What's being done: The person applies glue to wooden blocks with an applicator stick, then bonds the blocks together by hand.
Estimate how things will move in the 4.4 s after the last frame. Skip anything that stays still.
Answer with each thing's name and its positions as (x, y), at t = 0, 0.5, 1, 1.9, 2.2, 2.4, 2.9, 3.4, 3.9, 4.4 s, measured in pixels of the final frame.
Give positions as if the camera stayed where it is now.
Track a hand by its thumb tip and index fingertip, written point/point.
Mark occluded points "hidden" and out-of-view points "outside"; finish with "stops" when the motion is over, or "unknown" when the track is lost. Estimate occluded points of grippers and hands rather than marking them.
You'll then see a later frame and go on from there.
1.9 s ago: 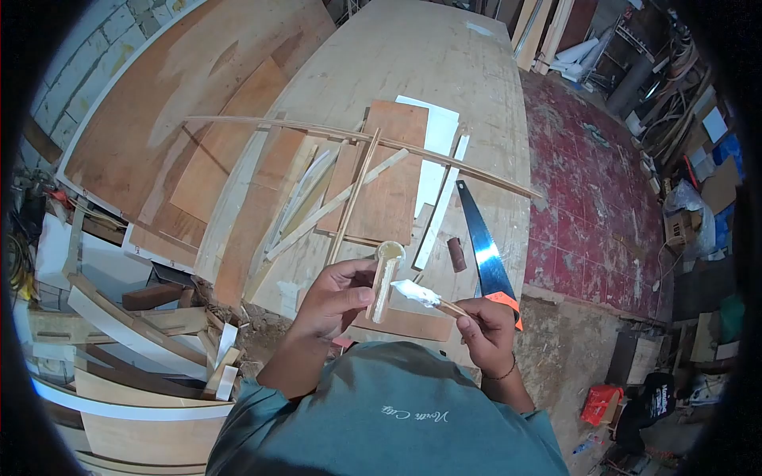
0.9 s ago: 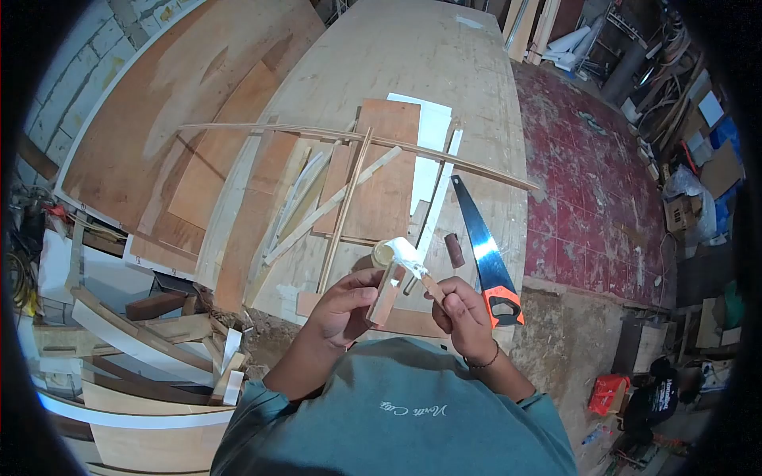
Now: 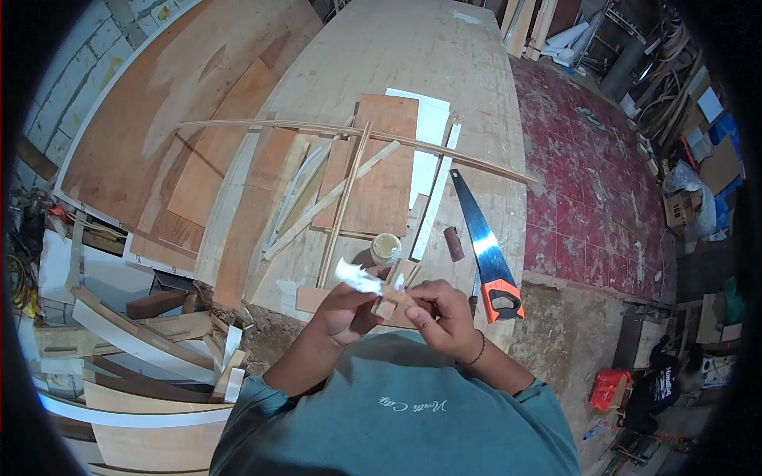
wooden glue applicator stick: (383, 289) (380, 290) (418, 288) (416, 272) (380, 287) (376, 288) (374, 291) (390, 303) (402, 312) (408, 321)
small plywood block: (388, 293) (387, 295) (350, 277) (374, 295) (382, 295) (378, 297) (382, 300) (340, 274) (347, 276) (354, 289)
left hand: (369, 288)/(397, 269) (370, 287)/(395, 274) (331, 276)/(352, 254) (354, 288)/(383, 273) (367, 288)/(388, 279) (353, 289)/(382, 274) (366, 290)/(388, 277) (326, 270)/(345, 255) (330, 271)/(345, 255) (337, 286)/(356, 269)
right hand: (408, 310)/(412, 293) (405, 314)/(410, 300) (444, 309)/(448, 299) (435, 296)/(439, 288) (413, 304)/(419, 299) (409, 306)/(413, 299) (410, 309)/(413, 303) (418, 323)/(422, 315) (435, 332)/(441, 324) (437, 336)/(444, 329)

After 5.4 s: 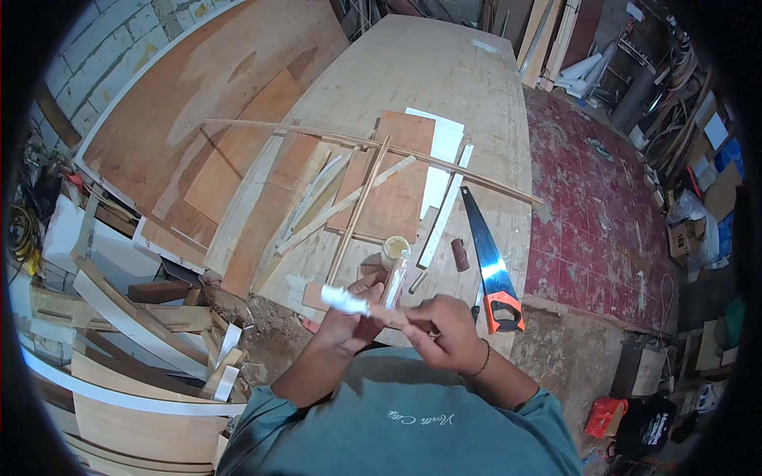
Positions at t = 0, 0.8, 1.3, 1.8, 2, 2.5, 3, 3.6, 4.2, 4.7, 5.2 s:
wooden glue applicator stick: (371, 311) (374, 276) (348, 294) (334, 288) (321, 275) (322, 267) (336, 250) (346, 232) (350, 241) (334, 254) (344, 240)
small plywood block: (394, 282) (322, 275) (282, 260) (335, 256) (342, 265) (343, 268) (336, 281) (338, 282) (333, 270) (335, 271) (337, 276)
left hand: (371, 282)/(394, 275) (310, 280)/(321, 260) (274, 269)/(281, 251) (314, 258)/(336, 246) (320, 262)/(343, 254) (323, 263)/(346, 257) (323, 269)/(348, 266) (324, 273)/(347, 273) (321, 265)/(343, 260) (322, 263)/(340, 260) (320, 269)/(345, 264)
right hand: (409, 325)/(415, 313) (402, 307)/(397, 305) (367, 319)/(368, 315) (358, 304)/(363, 289) (351, 296)/(353, 280) (348, 292)/(353, 280) (360, 280)/(361, 266) (367, 267)/(372, 254) (367, 274)/(373, 256) (359, 285)/(360, 270) (370, 269)/(375, 259)

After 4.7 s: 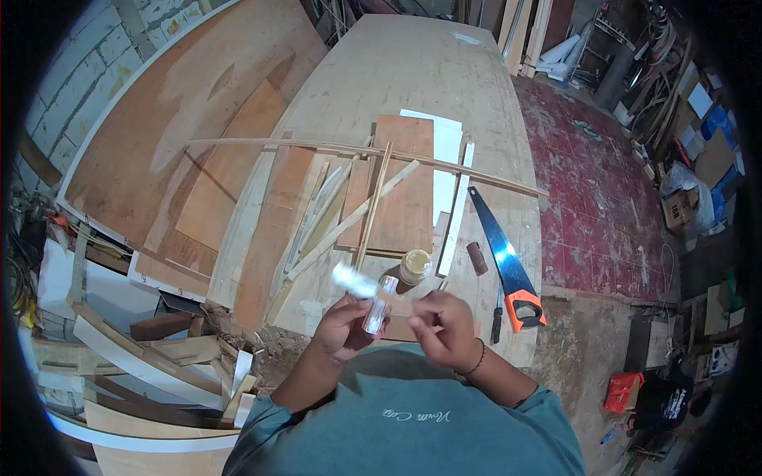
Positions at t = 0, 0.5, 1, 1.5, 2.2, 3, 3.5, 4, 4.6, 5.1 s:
wooden glue applicator stick: (379, 293) (389, 276) (379, 280) (359, 310) (389, 271) (425, 266) (441, 271) (451, 259) (423, 263) (423, 263)
small plywood block: (379, 308) (383, 314) (389, 320) (383, 299) (383, 310) (383, 303) (370, 297) (347, 291) (316, 319) (303, 317)
left hand: (363, 301)/(382, 295) (363, 309)/(388, 298) (370, 312)/(393, 301) (360, 299)/(385, 286) (369, 302)/(394, 294) (369, 300)/(385, 287) (358, 301)/(366, 282) (339, 292)/(341, 275) (308, 321)/(312, 309) (293, 317)/(298, 305)
right hand: (411, 322)/(412, 307) (423, 304)/(428, 294) (411, 311)/(415, 296) (401, 329)/(400, 314) (416, 308)/(423, 293) (442, 305)/(443, 290) (463, 302)/(457, 297) (468, 275)/(472, 271) (387, 297)/(380, 292) (395, 305)/(390, 285)

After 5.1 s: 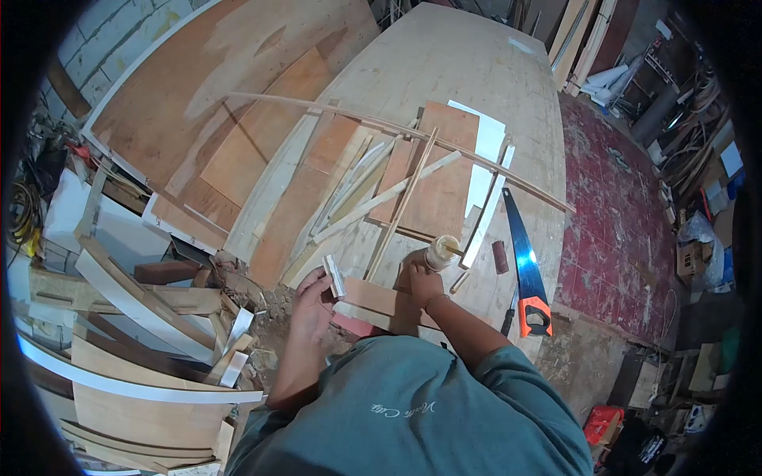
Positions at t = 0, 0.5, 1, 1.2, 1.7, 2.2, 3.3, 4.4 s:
small plywood block: (333, 278) (333, 267) (414, 245) (452, 237) (465, 261) (450, 264) (465, 286) (494, 301)
square plywood block: (405, 277) (397, 266) (486, 262) (512, 259) (525, 280) (516, 273) (501, 298) (512, 305)
left hand: (324, 277)/(330, 266) (326, 267)/(333, 255) (405, 251)/(407, 232) (454, 254)/(448, 231) (467, 272)/(466, 253) (454, 273)/(451, 248) (450, 328)/(464, 254) (488, 345)/(499, 271)
right hand: (416, 287)/(415, 266) (396, 288)/(398, 259) (491, 274)/(481, 244) (508, 278)/(511, 241) (519, 293)/(520, 259) (555, 271)/(514, 253) (490, 335)/(525, 276) (502, 342)/(526, 292)

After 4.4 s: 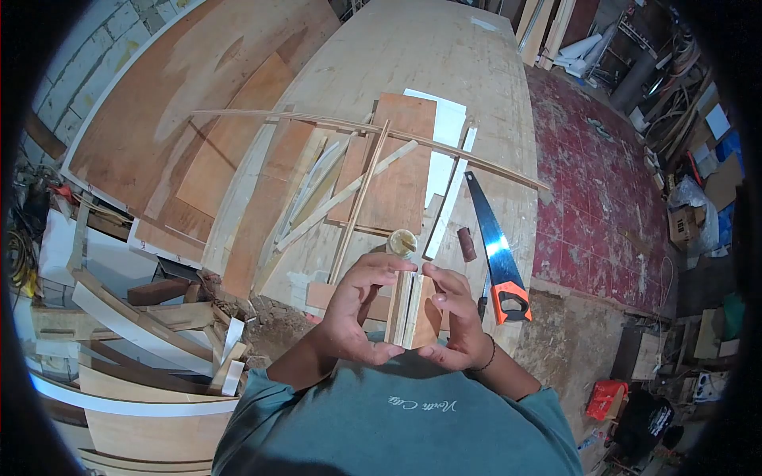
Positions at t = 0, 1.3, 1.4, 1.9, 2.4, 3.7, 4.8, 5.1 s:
small plywood block: (399, 308) (401, 307) (402, 306) (399, 308) (401, 311) (412, 308) (415, 317) (417, 323)
left hand: (399, 352)/(394, 278) (411, 348)/(404, 287) (412, 347)/(405, 289) (412, 349)/(400, 286) (415, 356)/(395, 289) (424, 351)/(415, 283) (407, 329)/(398, 289) (408, 334)/(398, 294)

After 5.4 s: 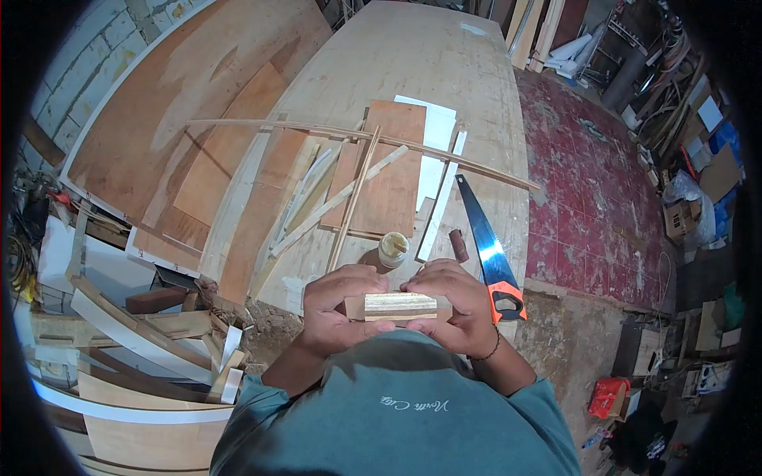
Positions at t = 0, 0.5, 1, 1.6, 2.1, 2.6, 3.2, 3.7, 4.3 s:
small plywood block: (401, 315) (401, 312) (403, 313) (402, 314) (405, 317) (405, 321) (410, 318) (412, 327) (408, 325)
left hand: (393, 329)/(381, 290) (394, 324)/(383, 285) (396, 325)/(386, 286) (395, 325)/(386, 288) (390, 332)/(384, 314) (390, 332)/(383, 321) (392, 333)/(383, 297) (403, 337)/(404, 297) (398, 335)/(399, 297)
right hand: (407, 328)/(412, 288) (411, 326)/(417, 281) (414, 329)/(419, 286) (415, 326)/(427, 289) (419, 331)/(429, 304) (419, 336)/(427, 311) (424, 330)/(432, 306) (419, 330)/(431, 285) (416, 337)/(419, 297)

